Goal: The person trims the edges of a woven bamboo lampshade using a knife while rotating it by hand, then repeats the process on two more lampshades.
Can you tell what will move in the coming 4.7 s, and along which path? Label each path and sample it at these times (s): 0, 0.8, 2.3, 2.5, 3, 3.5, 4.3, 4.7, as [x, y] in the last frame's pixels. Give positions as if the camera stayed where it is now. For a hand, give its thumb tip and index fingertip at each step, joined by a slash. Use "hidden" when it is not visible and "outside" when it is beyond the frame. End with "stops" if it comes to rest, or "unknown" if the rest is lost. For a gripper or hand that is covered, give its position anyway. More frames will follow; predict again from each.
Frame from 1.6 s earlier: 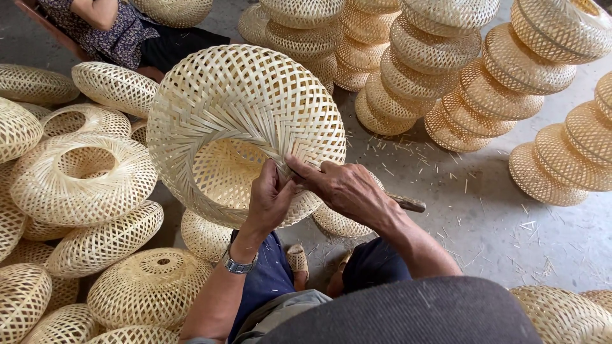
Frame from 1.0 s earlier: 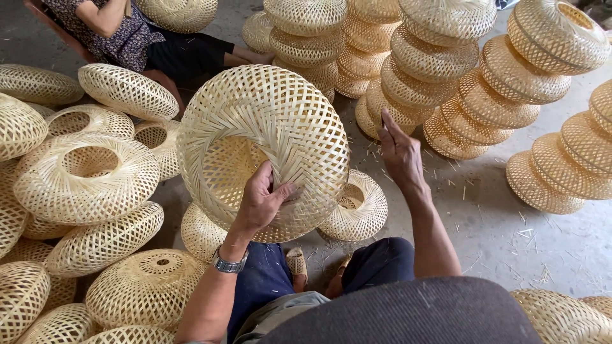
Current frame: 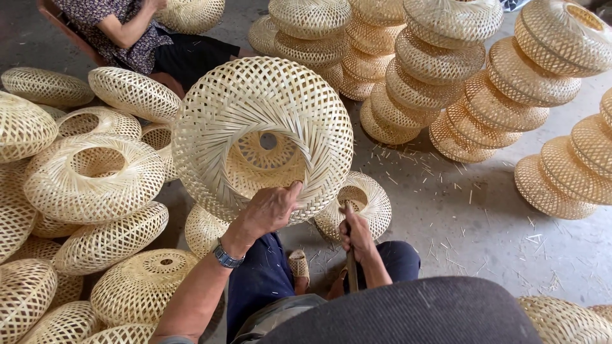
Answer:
round woven bamboo lampshade: [262, 141] [261, 145] [263, 150] [263, 149] [260, 163] [259, 190] [257, 189] [236, 179]
knife with long wooden handle: [350, 248] [376, 186] [381, 187] [378, 187] [383, 196] [361, 217] [358, 209] [346, 218]
left hand: [297, 204]/[299, 184] [289, 213]/[294, 211] [290, 218]/[294, 216] [291, 218]/[294, 216] [280, 229]/[290, 225] [269, 245]/[270, 251] [270, 186]/[273, 190] [264, 186]/[270, 187]
right hand: [351, 211]/[341, 216] [330, 165]/[338, 127] [330, 168]/[332, 132] [332, 167]/[324, 139] [357, 150]/[373, 121] [329, 203]/[334, 169] [339, 180]/[345, 160] [326, 195]/[337, 163]

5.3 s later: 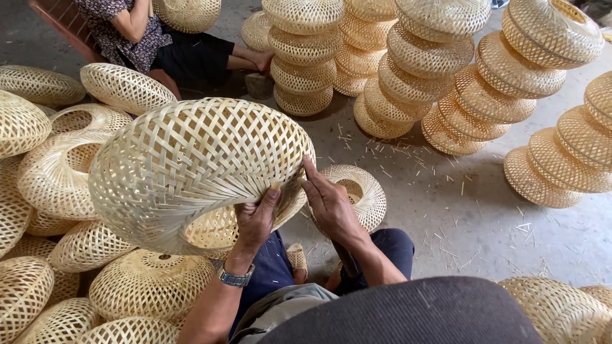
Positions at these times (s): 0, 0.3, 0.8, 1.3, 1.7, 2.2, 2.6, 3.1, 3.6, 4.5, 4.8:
round woven bamboo lampshade: [203, 176] [220, 180] [208, 180] [211, 181] [219, 180] [215, 175] [219, 176] [196, 172] [213, 173] [220, 175] [222, 175]
knife with long wooden handle: [332, 229] [341, 213] [328, 209] [333, 208] [337, 205] [341, 194] [338, 196] [335, 198] [338, 197] [352, 190] [353, 189]
left hand: [274, 192]/[280, 192] [254, 185]/[264, 199] [259, 181]/[271, 179] [260, 181]/[273, 182] [258, 180]/[269, 179] [262, 185]/[273, 182] [264, 188]/[274, 197] [282, 194]/[293, 199] [285, 199]/[288, 213] [286, 203]/[295, 204] [287, 205]/[297, 204]
right hand: [304, 181]/[308, 152] [320, 183]/[318, 158] [282, 200]/[281, 161] [293, 195]/[271, 172] [299, 185]/[293, 154] [294, 191]/[286, 151] [295, 192]/[284, 164] [284, 199]/[276, 155] [288, 194]/[270, 161] [298, 191]/[285, 152] [299, 190]/[282, 154]

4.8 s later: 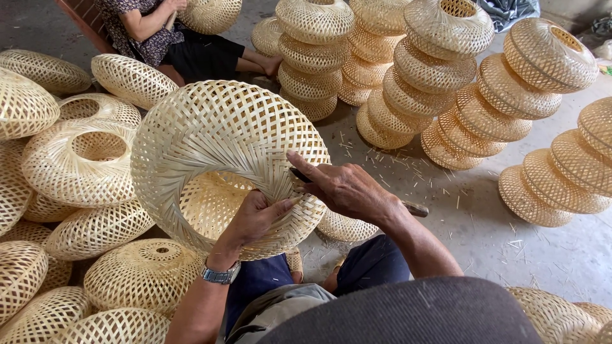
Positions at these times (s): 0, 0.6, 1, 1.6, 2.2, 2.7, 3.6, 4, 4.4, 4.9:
round woven bamboo lampshade: [230, 169] [236, 171] [224, 166] [214, 165] [214, 165] [224, 168] [228, 168] [228, 160] stops
knife with long wooden handle: [358, 191] [357, 196] [355, 194] [362, 198] [362, 194] [361, 197] [353, 200] [352, 207] [359, 197] [361, 201]
left hand: [291, 203]/[300, 203] [288, 207]/[297, 206] [292, 203]/[299, 207] [291, 198]/[285, 220] [291, 201]/[293, 215] [290, 204]/[296, 209] [287, 202]/[295, 205] [281, 205]/[286, 212] [282, 210]/[290, 210] [279, 210]/[285, 215]
right hand: [304, 189]/[292, 153] [308, 185]/[298, 155] [303, 193]/[296, 152] [303, 193]/[300, 148] [304, 197]/[296, 151] [301, 197]/[289, 160] [302, 199]/[290, 165] [302, 201]/[292, 171] [308, 193]/[303, 151] [312, 191]/[291, 174]

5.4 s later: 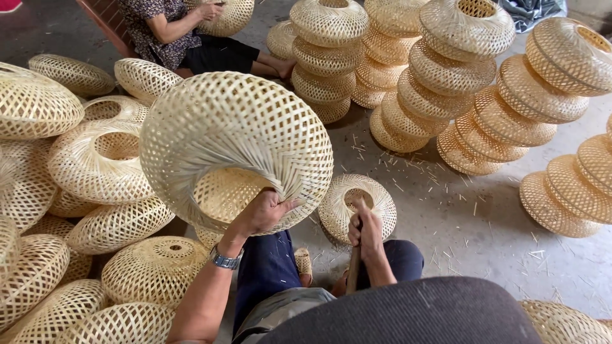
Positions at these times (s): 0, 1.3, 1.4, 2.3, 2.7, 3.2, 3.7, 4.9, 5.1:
round woven bamboo lampshade: [236, 153] [320, 171] [324, 170] [299, 151] [283, 167] [281, 189] [285, 195] [277, 192] [280, 191]
knife with long wooden handle: [356, 250] [349, 264] [351, 261] [358, 248] [351, 249] [347, 259] [350, 267] [344, 268] [342, 264]
left hand: [299, 203]/[288, 215] [310, 213]/[328, 201] [310, 225]/[319, 211] [230, 200]/[233, 181] [228, 228]/[225, 202] [252, 236]/[228, 211] [308, 232]/[279, 195] [305, 220]/[279, 214] [307, 221]/[280, 216]
right hand: [362, 204]/[352, 202] [346, 215]/[319, 224] [351, 209]/[325, 215] [384, 218]/[365, 207] [346, 220]/[346, 199] [332, 232]/[338, 208] [333, 248]/[346, 216] [343, 275]/[341, 259] [340, 276]/[338, 262]

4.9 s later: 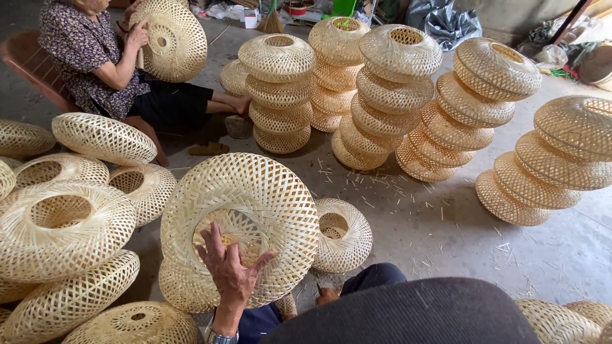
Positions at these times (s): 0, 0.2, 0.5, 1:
round woven bamboo lampshade: [239, 229] [242, 227] [242, 229] [245, 183]
knife with long wooden handle: [320, 294] [317, 291] [324, 296] [336, 255]
left hand: [271, 254]/[243, 251] [273, 255]/[245, 254] [269, 251]/[243, 246] [262, 212]/[239, 211]
right hand: [320, 302]/[316, 285] [317, 304]/[314, 290] [320, 281]/[317, 273] [334, 223]/[324, 216]

